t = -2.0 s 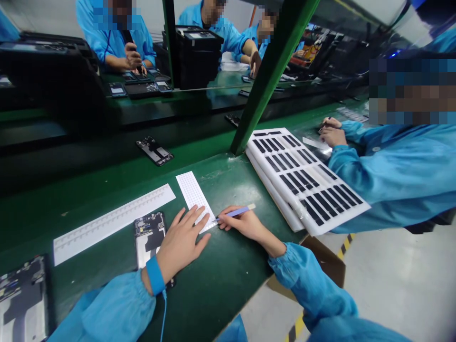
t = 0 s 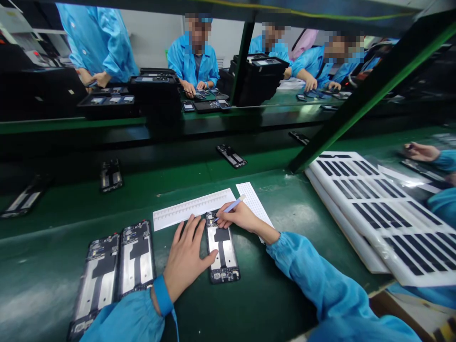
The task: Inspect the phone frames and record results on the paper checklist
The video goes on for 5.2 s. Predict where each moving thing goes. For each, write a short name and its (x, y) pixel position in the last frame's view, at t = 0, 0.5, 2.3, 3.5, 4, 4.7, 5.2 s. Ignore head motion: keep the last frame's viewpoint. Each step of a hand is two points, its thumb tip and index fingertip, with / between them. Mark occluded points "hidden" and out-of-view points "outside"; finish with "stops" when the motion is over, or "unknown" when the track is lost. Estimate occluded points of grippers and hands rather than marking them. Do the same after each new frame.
purple tweezers: (232, 206) (245, 199) (271, 194) (270, 194) (270, 194) (300, 229) (300, 232)
black and silver phone frame: (222, 248) (223, 248) (232, 156) stops
black and silver phone frame: (137, 258) (137, 258) (137, 258) hidden hidden (224, 244) (221, 248)
left hand: (212, 248)/(206, 220) (214, 247)/(213, 228) unknown
right hand: (216, 215)/(217, 217) (227, 198)/(227, 202) (262, 187)/(255, 194) (261, 188)/(254, 194) (260, 189)/(254, 195) (286, 225)/(280, 229) (282, 231)/(277, 232)

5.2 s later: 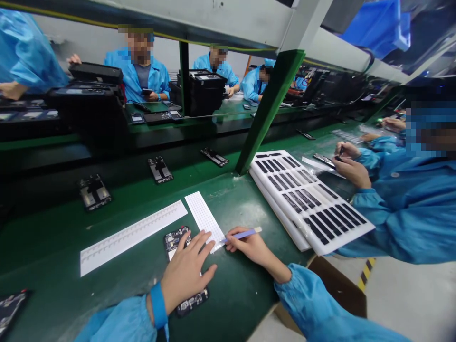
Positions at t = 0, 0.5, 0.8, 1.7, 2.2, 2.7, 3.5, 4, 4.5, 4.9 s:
purple tweezers: (242, 235) (243, 238) (243, 237) (246, 239) (197, 292) (203, 288) (181, 242) (201, 226) (191, 199) (195, 197)
black and silver phone frame: (184, 266) (184, 266) (184, 266) (184, 266) (183, 278) (185, 280) (184, 286) (177, 289) (172, 293) (172, 293)
left hand: (213, 264)/(217, 244) (213, 263)/(217, 243) (213, 264)/(217, 243) (203, 273)/(215, 256) outside/(161, 320) outside/(168, 333) (158, 291)/(155, 265) (157, 291)/(158, 270) (164, 238)/(160, 222) (176, 230)/(175, 213)
right hand: (226, 238)/(225, 240) (227, 242)/(225, 242) (227, 240)/(225, 241) (229, 247)/(229, 246) (174, 322)/(181, 316) (184, 309)/(190, 306) (159, 257)/(167, 254) (178, 233)/(183, 234) (174, 207)/(180, 207) (178, 204)/(183, 205)

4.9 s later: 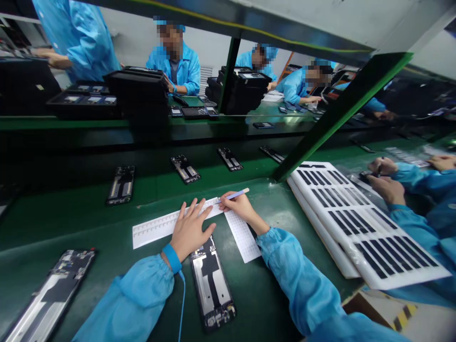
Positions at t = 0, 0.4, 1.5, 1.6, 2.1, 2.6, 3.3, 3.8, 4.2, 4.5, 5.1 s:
purple tweezers: (235, 195) (240, 194) (255, 306) (255, 305) (255, 306) (254, 314) (271, 223) (256, 200) (238, 180) (230, 157) (221, 272)
black and silver phone frame: (212, 283) (212, 283) (210, 276) (210, 276) (210, 276) (211, 276) (208, 273) (204, 224) (192, 162) (226, 167) (226, 167)
black and silver phone frame: (185, 168) (185, 168) (185, 168) (185, 168) (185, 168) (185, 168) (185, 168) (185, 168) (185, 168) (221, 158) (201, 252)
left hand: (212, 223)/(213, 207) (213, 221)/(210, 203) outside/(218, 324) outside/(218, 324) outside/(223, 326) outside/(217, 328) (235, 320)/(234, 289) (210, 248)/(214, 247) (204, 172)/(203, 169) (189, 209)/(196, 199) (203, 282)/(209, 257)
right hand: (219, 199)/(220, 200) (223, 196)/(223, 197) (233, 310)/(229, 312) (233, 310)/(229, 311) (232, 312)/(227, 302) (230, 321)/(228, 321) (260, 216)/(253, 213) (252, 194)/(247, 195) (228, 181)/(234, 177) (214, 168)/(223, 159) (207, 271)/(215, 262)

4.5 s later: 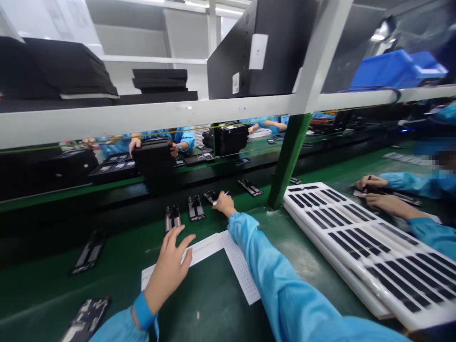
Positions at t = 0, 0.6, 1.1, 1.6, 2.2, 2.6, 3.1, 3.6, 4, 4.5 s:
purple tweezers: (225, 195) (224, 318) (281, 285) (289, 294) (290, 296) (291, 298) (291, 295) (290, 296) (294, 287) (236, 305)
black and silver phone frame: (213, 199) (201, 294) (202, 292) (202, 292) (202, 292) (202, 292) (202, 292) (202, 292) (202, 292) (205, 301)
left hand: (188, 249)/(195, 238) (208, 334)/(211, 300) (256, 323)/(256, 295) (260, 324)/(258, 291) (261, 322)/(259, 292) (260, 322)/(258, 293) (260, 323)/(258, 293) (261, 324)/(258, 294) (261, 333)/(259, 299) outside/(203, 334)
right hand: (214, 207)/(220, 197) (210, 318)/(217, 306) (267, 282)/(262, 279) (272, 295)/(269, 294) (272, 298)/(268, 294) (272, 300)/(268, 296) (272, 297)/(268, 293) (271, 297)/(268, 296) (274, 290)/(274, 289) (222, 327)/(221, 325)

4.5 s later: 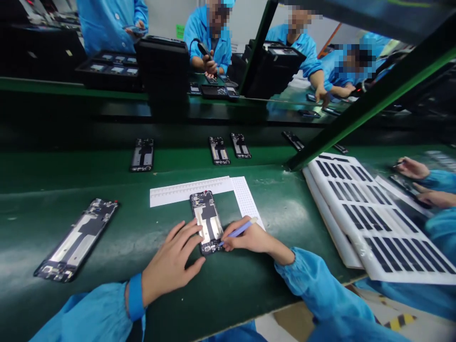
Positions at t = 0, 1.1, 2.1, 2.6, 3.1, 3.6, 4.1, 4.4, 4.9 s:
purple tweezers: (239, 231) (226, 192) (242, 176) (255, 182) (241, 234) (241, 234) (236, 237) (240, 238) (257, 214)
left hand: (198, 254)/(204, 241) (199, 222)/(198, 207) (222, 199)/(220, 185) (214, 202)/(215, 192) (206, 260)/(213, 247) (205, 258)/(215, 246) (206, 258)/(214, 250) (205, 259)/(211, 251) (220, 248)/(221, 231)
right hand: (223, 241)/(221, 240) (216, 193)/(216, 193) (227, 178)/(227, 179) (236, 186)/(234, 188) (225, 240)/(221, 237) (224, 242)/(221, 239) (224, 244)/(220, 239) (223, 245)/(218, 243) (241, 209)/(237, 207)

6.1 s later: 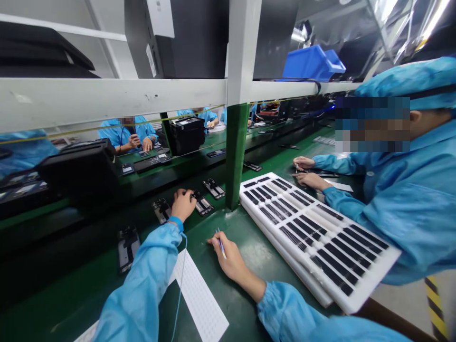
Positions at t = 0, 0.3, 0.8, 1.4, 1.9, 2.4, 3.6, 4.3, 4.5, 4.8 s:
purple tweezers: (222, 245) (222, 245) (224, 243) (238, 313) (243, 320) (245, 330) outside (185, 295) (185, 297) (189, 278)
black and silver phone frame: (201, 203) (198, 198) (178, 278) (159, 341) (159, 341) (159, 341) outside outside stops
left hand: (194, 203)/(190, 196) (213, 203)/(207, 197) (184, 310)/(192, 299) outside outside outside outside outside/(152, 313) outside/(157, 313) outside/(158, 313)
right hand: (213, 238)/(213, 244) (215, 237)/(214, 244) (216, 239)/(213, 241) (220, 324)/(220, 305) (223, 329)/(226, 326) (225, 336)/(223, 333) outside (163, 305)/(168, 304) (163, 305)/(167, 307) (165, 280)/(171, 280)

